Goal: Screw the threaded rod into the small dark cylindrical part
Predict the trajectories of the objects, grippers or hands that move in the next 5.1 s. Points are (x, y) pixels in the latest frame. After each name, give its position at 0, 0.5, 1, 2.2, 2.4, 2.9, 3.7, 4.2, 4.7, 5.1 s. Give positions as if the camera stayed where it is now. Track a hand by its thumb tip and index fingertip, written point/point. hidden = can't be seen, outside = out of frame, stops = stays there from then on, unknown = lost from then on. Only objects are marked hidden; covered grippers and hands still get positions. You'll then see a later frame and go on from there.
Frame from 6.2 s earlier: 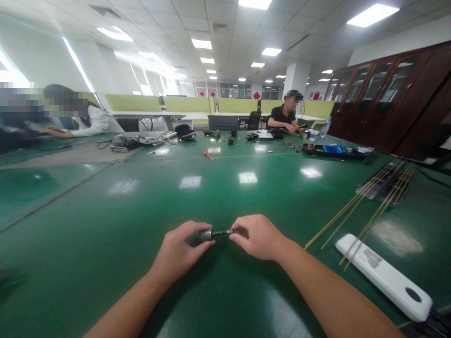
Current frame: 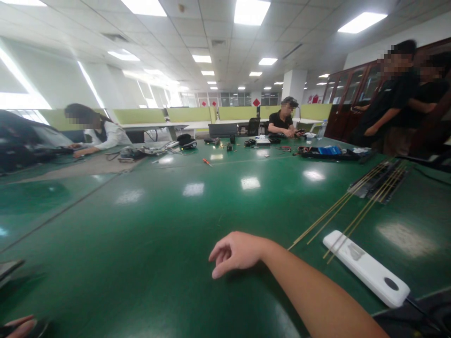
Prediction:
metal cylinder with threaded rod: hidden hidden (140, 238) (210, 231) stops
small dark cylindrical part: hidden hidden (131, 236) (224, 230) stops
right hand: (213, 283)/(209, 265) (212, 280)/(209, 265) (202, 264)/(210, 258) (224, 238)/(219, 230) (224, 235)/(220, 228) (221, 235)/(220, 233) stops

